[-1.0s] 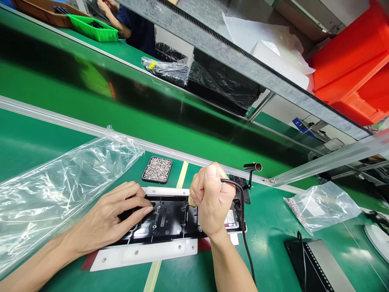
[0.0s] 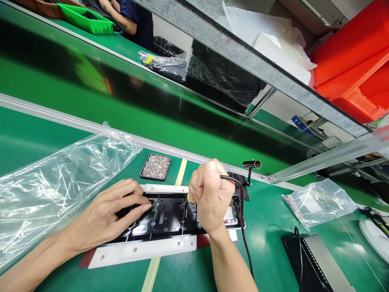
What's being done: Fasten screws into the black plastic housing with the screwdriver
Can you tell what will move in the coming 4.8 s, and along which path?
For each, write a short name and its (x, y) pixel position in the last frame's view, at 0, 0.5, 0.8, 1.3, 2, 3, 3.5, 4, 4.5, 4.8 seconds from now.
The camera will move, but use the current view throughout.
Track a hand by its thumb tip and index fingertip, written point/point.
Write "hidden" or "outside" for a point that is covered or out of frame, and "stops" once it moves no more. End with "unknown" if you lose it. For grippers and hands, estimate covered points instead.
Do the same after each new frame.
right hand: (202, 158)/(203, 187) (202, 157)/(204, 187) (202, 158)/(203, 187) (203, 157)/(203, 186) (200, 159)/(203, 187) (206, 159)/(205, 186) (198, 164)/(198, 188) (197, 164)/(196, 188) (207, 150)/(201, 185) (206, 153)/(201, 189)

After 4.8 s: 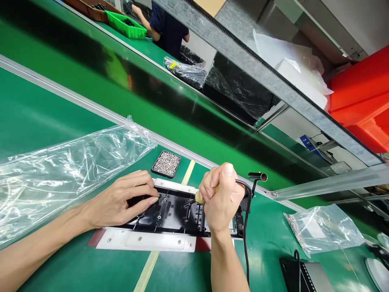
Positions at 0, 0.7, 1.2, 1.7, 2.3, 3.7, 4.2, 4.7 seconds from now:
right hand: (227, 157)/(214, 190) (223, 160)/(219, 193) stops

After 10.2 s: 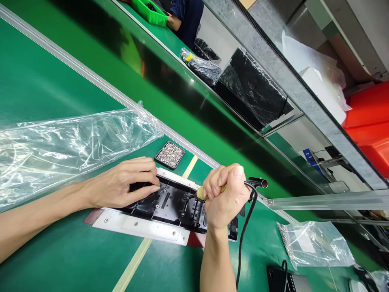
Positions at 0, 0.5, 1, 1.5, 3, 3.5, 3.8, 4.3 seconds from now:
right hand: (229, 160)/(222, 191) (232, 158)/(222, 190) (232, 159)/(222, 190) (235, 159)/(222, 190) (231, 158)/(223, 190) (233, 159)/(223, 190) (234, 158)/(223, 189) (242, 163)/(223, 162)

